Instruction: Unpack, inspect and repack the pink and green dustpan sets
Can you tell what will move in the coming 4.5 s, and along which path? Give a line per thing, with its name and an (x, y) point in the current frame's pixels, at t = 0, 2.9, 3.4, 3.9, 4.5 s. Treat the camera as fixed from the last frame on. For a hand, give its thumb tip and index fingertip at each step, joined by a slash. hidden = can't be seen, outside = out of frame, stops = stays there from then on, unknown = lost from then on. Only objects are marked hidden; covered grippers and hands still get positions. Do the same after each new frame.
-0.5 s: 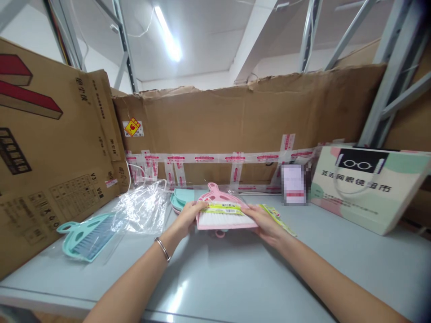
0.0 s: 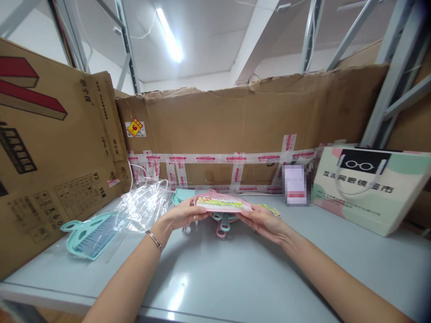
pink dustpan set in clear bag: (222, 203) hidden hidden (360, 240) (360, 240)
mint green dustpan: (184, 196) (184, 196) (189, 197) (191, 178) (225, 225)
left hand: (209, 209)/(211, 198) (212, 203)/(214, 202) (194, 204)/(195, 209) (172, 187)/(180, 188) (202, 194)/(205, 182)

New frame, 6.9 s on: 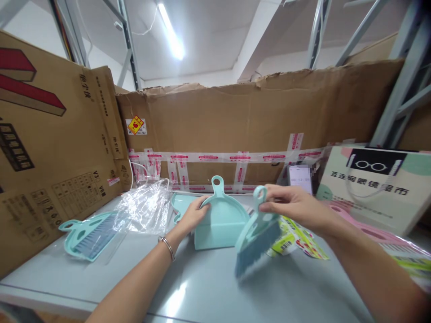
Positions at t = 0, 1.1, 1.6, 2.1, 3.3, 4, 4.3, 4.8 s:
mint green dustpan: (221, 221) (234, 236) (223, 225) (225, 226) (218, 205) (223, 199) (231, 203) (231, 205)
mint green brush with blue bristles: (258, 235) (234, 233) (224, 223) (225, 224) (218, 204) (221, 194) (228, 198) (229, 199)
yellow-green label card: (306, 240) (306, 240) (306, 240) hidden (260, 200) (234, 204) (245, 205) (256, 206)
clear plastic bag: (143, 208) (143, 208) (143, 208) (143, 208) (143, 208) (143, 208) (142, 207) (150, 200)
left hand: (212, 204)/(217, 199) (227, 210)/(229, 205) (217, 204)/(220, 199) (218, 204)/(221, 200) (207, 192)/(207, 190) (219, 201)/(209, 188) (181, 192)/(173, 190) (150, 199)/(153, 200)
right hand: (254, 206)/(266, 214) (231, 200)/(229, 202) (278, 210)/(279, 210) unknown

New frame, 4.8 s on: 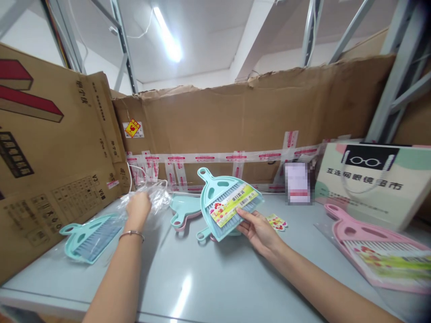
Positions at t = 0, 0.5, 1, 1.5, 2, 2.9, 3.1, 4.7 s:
mint green dustpan: (226, 205) (217, 224) (220, 217) (224, 206) (227, 202) (225, 207) (231, 201) (229, 193)
mint green brush with blue bristles: (224, 199) (213, 222) (216, 210) (220, 200) (225, 197) (225, 204) (229, 196) (229, 188)
yellow-green label card: (234, 206) (223, 221) (223, 214) (233, 203) (231, 204) (226, 202) (230, 196) (230, 198)
clear plastic bag: (148, 202) (175, 195) (198, 191) (216, 195) (222, 194) (225, 204) (230, 200) (228, 192)
left hand: (148, 201)/(151, 202) (185, 198)/(188, 196) (210, 204)/(214, 200) (225, 215)/(227, 204) (221, 208)/(218, 199) (213, 211)/(212, 206) (206, 198)/(207, 200) (211, 204)/(210, 204)
right hand: (236, 210)/(235, 206) (227, 220)/(226, 220) (227, 217)/(227, 215) (230, 214)/(233, 212) (242, 203)/(243, 203) (240, 209)/(239, 206) (244, 207)/(247, 208) (246, 204)/(251, 185)

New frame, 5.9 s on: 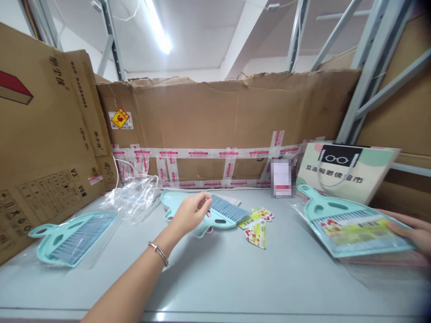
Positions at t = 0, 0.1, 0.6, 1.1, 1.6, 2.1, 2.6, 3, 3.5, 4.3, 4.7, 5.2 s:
mint green dustpan: (175, 200) (175, 200) (181, 200) (182, 197) (226, 205) (233, 184) (181, 175) (175, 173) (173, 172) (204, 204) (228, 228) (228, 230)
mint green brush with blue bristles: (223, 214) (223, 214) (223, 214) (223, 214) (223, 214) (223, 214) (223, 214) (223, 218) (226, 219) (277, 201) (227, 221) (229, 224)
left hand: (212, 202)/(214, 207) (212, 206)/(212, 213) (186, 210)/(189, 214) (172, 200)/(179, 205) (204, 204)/(211, 213) (195, 188)/(196, 175) (164, 174)/(160, 168) (155, 174)/(151, 167) (153, 173)/(147, 165) unknown

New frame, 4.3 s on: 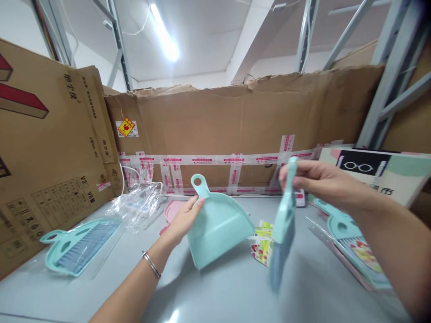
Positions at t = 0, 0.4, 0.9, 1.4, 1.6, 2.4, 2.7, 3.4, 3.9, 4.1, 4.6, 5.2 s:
mint green dustpan: (209, 222) (231, 248) (231, 249) (219, 240) (218, 238) (221, 236) (220, 226) (217, 205) (225, 211) (224, 215) (218, 228) (220, 219)
mint green brush with blue bristles: (284, 226) (230, 243) (231, 244) (218, 236) (217, 233) (220, 232) (220, 222) (215, 200) (220, 205) (220, 208) (213, 223) (216, 212)
yellow-green label card: (266, 239) (266, 239) (266, 239) (266, 239) (270, 237) (272, 238) (274, 198) (228, 212) (234, 215) (239, 217) (234, 228) (231, 216)
clear plastic bag: (137, 205) (137, 205) (137, 205) (137, 205) (137, 205) (137, 205) (137, 205) (137, 205) (137, 205) (141, 203) (175, 192) (203, 197)
right hand: (285, 182)/(279, 184) (221, 205)/(226, 201) (225, 213)/(222, 211) (252, 207)/(252, 205) (274, 232)/(275, 223) (262, 224)/(262, 224) (272, 191)/(278, 192) (229, 212)/(246, 211) (235, 212)/(238, 211) (234, 214)/(236, 213) (227, 221)/(228, 220) (230, 219)/(230, 217)

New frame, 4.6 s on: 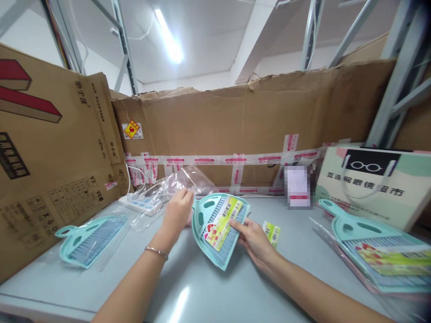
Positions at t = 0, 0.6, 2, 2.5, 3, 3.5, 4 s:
mint green dustpan: (218, 226) (221, 218) (225, 207) (221, 208) (224, 199) (223, 193) (223, 195)
mint green brush with blue bristles: (214, 222) (217, 211) (223, 202) (220, 203) (222, 195) (222, 188) (223, 190)
yellow-green label card: (224, 223) (227, 215) (229, 210) (224, 205) (226, 200) (225, 192) (226, 201)
clear plastic bag: (175, 191) (202, 196) (219, 200) (219, 205) (222, 200) (221, 195) (222, 194)
left hand: (192, 197)/(194, 199) (205, 204)/(206, 207) (218, 215)/(216, 200) (209, 206)/(210, 207) (210, 204)/(201, 190) (208, 201)/(205, 201) (211, 207)/(204, 196)
right hand: (227, 220)/(229, 218) (230, 217)/(231, 216) (243, 205)/(243, 205) (240, 213)/(236, 206) (241, 204)/(248, 211) (244, 201)/(242, 200) (241, 206)/(241, 203)

